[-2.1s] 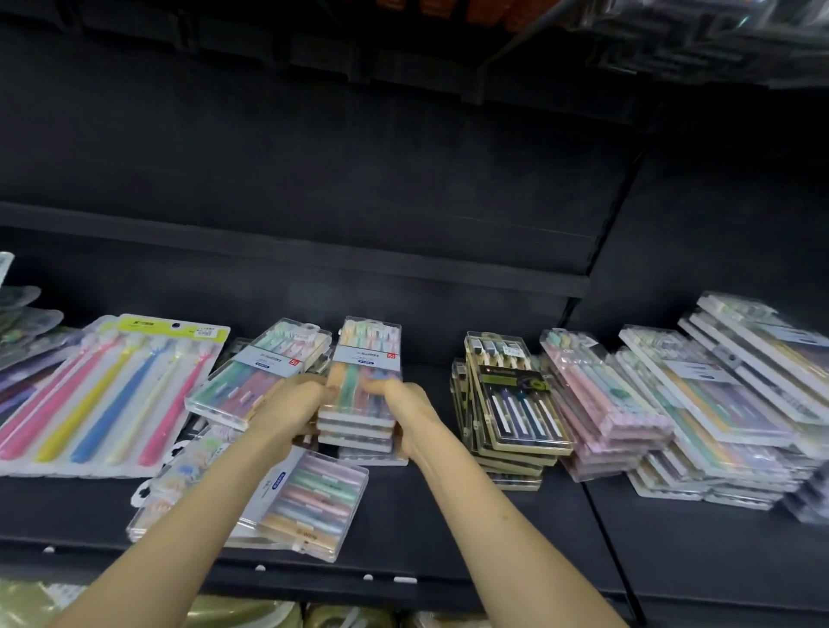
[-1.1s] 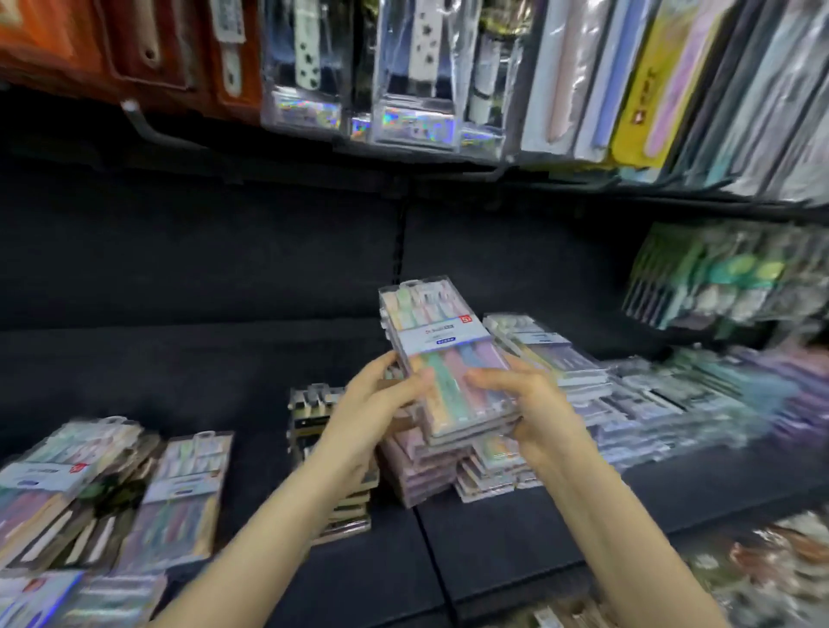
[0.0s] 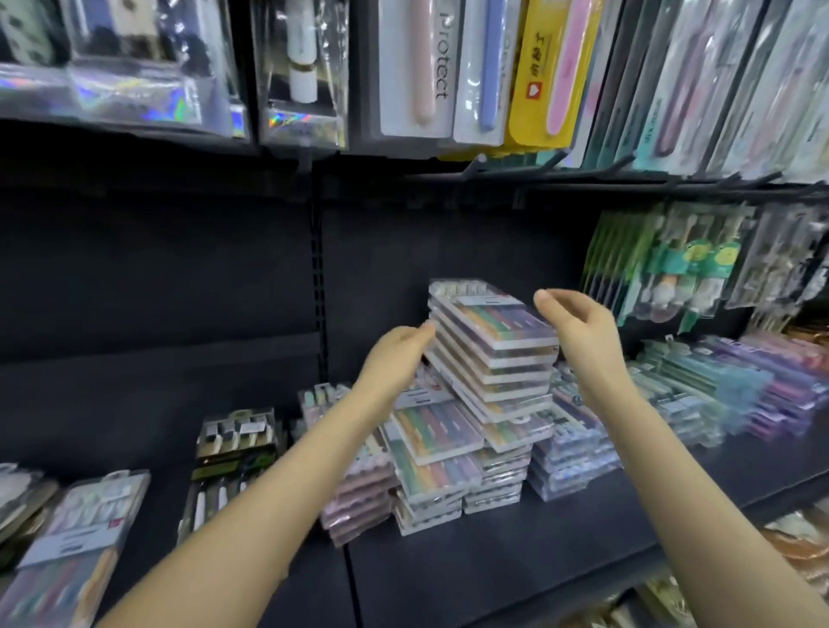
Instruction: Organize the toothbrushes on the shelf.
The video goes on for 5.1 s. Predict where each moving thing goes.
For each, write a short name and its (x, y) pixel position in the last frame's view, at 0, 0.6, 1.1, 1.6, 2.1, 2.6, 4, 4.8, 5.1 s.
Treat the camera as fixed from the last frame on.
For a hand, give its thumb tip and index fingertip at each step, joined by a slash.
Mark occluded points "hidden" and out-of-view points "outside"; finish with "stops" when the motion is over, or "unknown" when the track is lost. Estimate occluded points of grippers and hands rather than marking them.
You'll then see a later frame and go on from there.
stack of black and gold toothbrush boxes: (231, 473) (231, 473) (231, 473) (232, 498) (237, 494) (178, 506) (168, 530) stops
stack of pink toothbrush boxes: (352, 473) (352, 473) (352, 473) (321, 460) (303, 459) (256, 470) (265, 475) stops
clear box of pastel toothbrushes: (75, 546) (75, 546) (75, 546) (75, 546) (75, 546) (75, 546) (20, 571) (172, 494) (354, 571)
clear box of pastel toothbrushes: outside outside outside outside outside outside outside (26, 473) (140, 443)
left hand: (431, 315)/(430, 326) (179, 523)/(174, 506) (186, 514)/(173, 493) (200, 481)/(203, 460) (218, 474)/(213, 449) (157, 479)/(167, 458) outside outside (120, 526)/(89, 453)
right hand: (535, 291)/(536, 294) (318, 543)/(352, 514) (329, 547)/(372, 500) (344, 506)/(366, 447) (332, 458)/(330, 446) (279, 468)/(286, 447) outside/(8, 565) (136, 590)/(168, 498) outside/(358, 557)

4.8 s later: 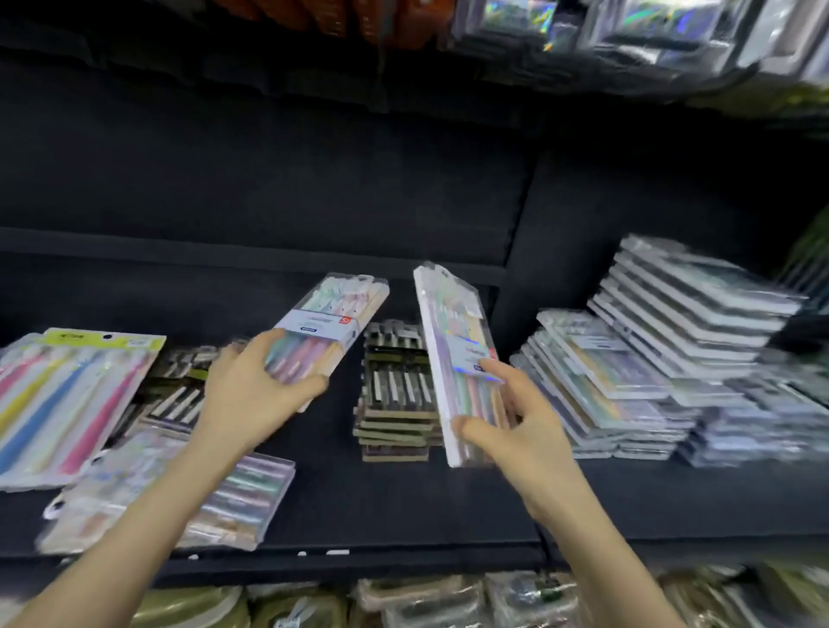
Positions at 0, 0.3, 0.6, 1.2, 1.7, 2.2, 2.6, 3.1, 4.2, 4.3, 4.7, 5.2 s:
clear box of pastel toothbrushes: (461, 363) (571, 463) (536, 469) (515, 415) (520, 403) (525, 387) hidden hidden hidden hidden hidden hidden
clear box of pastel toothbrushes: (324, 329) (409, 325) (450, 338) (476, 352) (573, 421) (544, 455) (530, 426) (520, 416) (520, 416) (520, 416) hidden hidden
clear box of pastel toothbrushes: (175, 495) (175, 495) (175, 495) (175, 495) (175, 495) (175, 495) (175, 495) (175, 495) (202, 527) (225, 512) (518, 417) (543, 411)
left hand: (323, 379)/(291, 328) (413, 378)/(381, 322) (446, 390)/(426, 332) (468, 401)/(454, 343) (582, 506)/(556, 432) (474, 417)/(450, 391) (449, 423)/(442, 386) (248, 443)/(241, 431) (120, 494)/(77, 488) (137, 473)/(95, 449) (444, 334)/(421, 306) (417, 387)/(390, 357)
right hand: (449, 422)/(472, 363) (567, 501)/(576, 453) (528, 502)/(536, 465) (534, 479)/(521, 442) (580, 462)/(566, 428) (575, 458)/(557, 455) (531, 487)/(527, 460) (374, 476)/(378, 444) (246, 589)/(258, 478) (278, 570)/(289, 475) (561, 494)/(545, 449) (552, 431)/(558, 446)

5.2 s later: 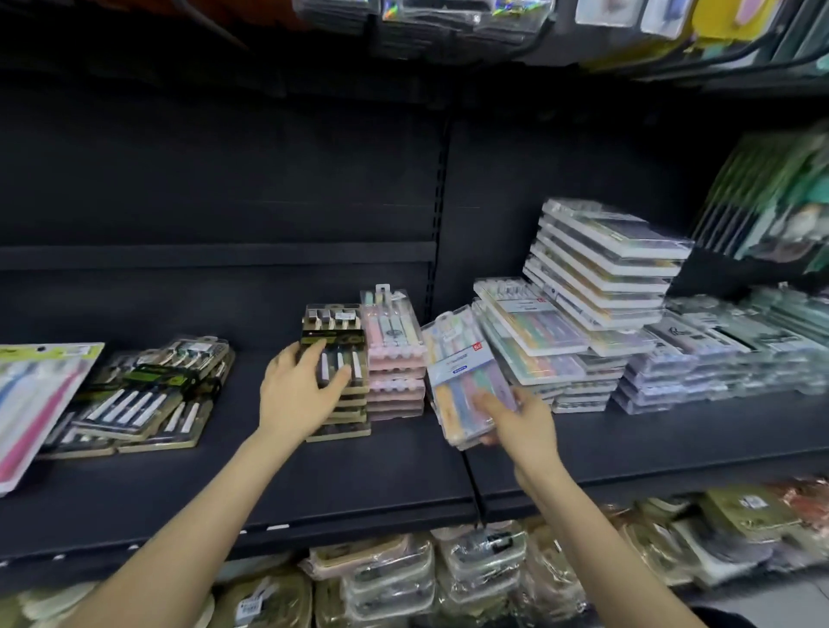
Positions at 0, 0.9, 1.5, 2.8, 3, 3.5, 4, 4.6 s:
clear box of pastel toothbrushes: (466, 374) (458, 359) (446, 347) stops
black and gold toothbrush box: (153, 386) (153, 386) (153, 386) (196, 376) (210, 343) (364, 328) (317, 334) hidden
black and gold toothbrush box: (192, 403) (192, 403) (192, 403) (192, 403) (191, 404) (199, 420) (209, 336) (336, 325)
left hand: (344, 364)/(320, 339) (343, 365)/(319, 342) (216, 393)/(211, 393) (183, 418)/(149, 435) (210, 425)/(161, 447) (193, 430)/(162, 444) (179, 351)/(182, 351) (267, 325)/(266, 330)
right hand: (475, 391)/(485, 406) (480, 374)/(488, 379) (440, 391)/(449, 398) (234, 396)/(233, 398) (254, 369)/(256, 368) (391, 341)/(404, 346) (343, 334)/(364, 347) (358, 322)/(356, 320)

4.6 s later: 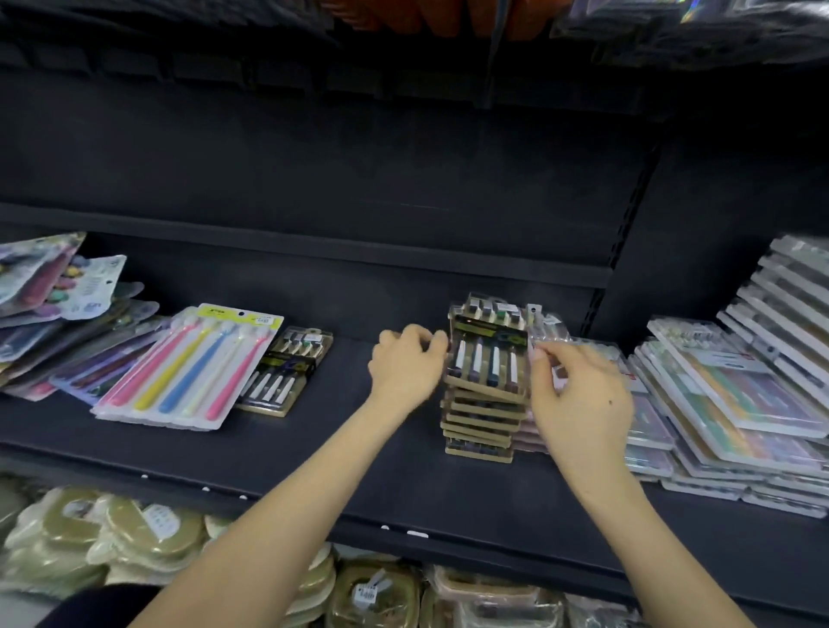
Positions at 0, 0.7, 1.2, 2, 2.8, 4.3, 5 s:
black and gold toothbrush box: (284, 370) (286, 369) (406, 383) (427, 390) stops
bunch of yellow-topped toothbrush packs: (192, 366) (203, 367) (210, 365) (226, 368) (268, 355) (235, 374) (235, 374)
purple toothbrush pack: hidden outside outside outside outside outside (167, 392)
left hand: (435, 332)/(429, 336) (198, 369)/(145, 361) (192, 367)/(143, 357) (200, 380)/(175, 370) (253, 375)/(249, 345) outside outside
right hand: (541, 350)/(535, 346) (265, 396)/(263, 375) (381, 433)/(394, 418) (243, 365)/(241, 357) (271, 355)/(290, 336) outside/(20, 318) (231, 314)/(218, 307)

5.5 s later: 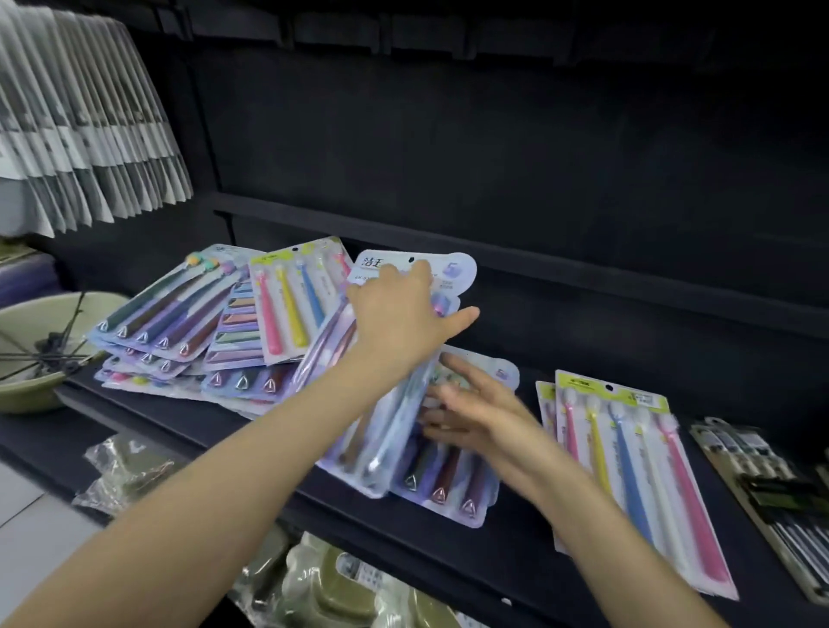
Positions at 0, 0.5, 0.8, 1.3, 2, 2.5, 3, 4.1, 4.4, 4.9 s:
purple toothbrush pack: (382, 369) (482, 403) (435, 421) (430, 433) (430, 433) (430, 433) hidden hidden hidden hidden
yellow-topped toothbrush pack: (304, 298) (313, 293) (311, 299) (554, 374) (624, 455) stops
purple toothbrush pack: (240, 330) (240, 330) (240, 330) (240, 330) (304, 316) (321, 344) (425, 406) hidden hidden hidden
purple toothbrush pack: (250, 379) (250, 379) (250, 379) (250, 379) (250, 379) (250, 379) (249, 338) (423, 394) (394, 398) (394, 398)
yellow-topped toothbrush pack: hidden hidden hidden hidden hidden hidden (284, 412) (292, 351) (289, 353) (421, 371)
purple toothbrush pack: hidden hidden hidden hidden hidden hidden hidden (351, 350) (351, 350) (310, 352)
left hand: (470, 305)/(419, 281) (333, 309)/(289, 305) (300, 334)/(269, 342) (520, 425)/(491, 372) (285, 352)/(239, 348) (319, 420)/(306, 399) (267, 376)/(213, 382) (273, 376)/(232, 390) (258, 359)/(231, 366) (288, 363)/(258, 348)
right hand: (424, 393)/(432, 358) (531, 428)/(521, 397) (488, 429)/(503, 432) (627, 427)/(603, 418) (504, 421)/(501, 413) (369, 345)/(387, 358) (493, 407)/(480, 388) (395, 420)/(426, 381) (382, 407)/(415, 366) (462, 399)/(448, 356)

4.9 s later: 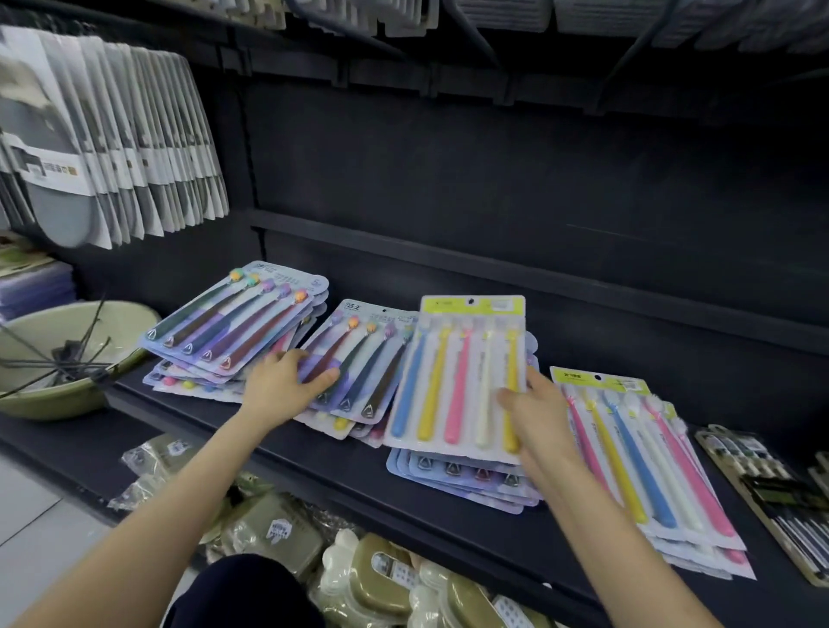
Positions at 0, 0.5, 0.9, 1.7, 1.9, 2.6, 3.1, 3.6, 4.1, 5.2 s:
yellow-topped toothbrush pack: (461, 377) (495, 401) (592, 412) (670, 442) (670, 442) (670, 442) (670, 442) (670, 442) (670, 442) hidden
purple toothbrush pack: (355, 359) (364, 355) (380, 292) (489, 390) (489, 390) (489, 390) (489, 390) (489, 390) hidden hidden
yellow-topped toothbrush pack: hidden (382, 402) (382, 402) (382, 402) (376, 369) (364, 369) (360, 357) (450, 348) (614, 402) (693, 448)
purple toothbrush pack: hidden hidden hidden (395, 387) (395, 387) hidden hidden (414, 316) (511, 374) (521, 362)
yellow-topped toothbrush pack: hidden hidden hidden (395, 416) (395, 416) hidden hidden hidden hidden (356, 342)
left hand: (336, 368)/(304, 355) (350, 384)/(323, 379) (362, 326)/(330, 299) (342, 374)/(319, 359) (341, 367)/(309, 341) (357, 375)/(348, 375) (354, 360)/(348, 360) (413, 342)/(402, 326) (498, 370)/(501, 377) (318, 340)/(321, 344)
right hand: (501, 402)/(487, 363) (547, 425)/(526, 397) (647, 452)/(622, 412) (450, 419)/(456, 377) (446, 427)/(454, 385) (450, 426)/(454, 385) (450, 426)/(454, 386) (477, 361)/(490, 358) (638, 441)/(633, 418) (568, 390)/(577, 386)

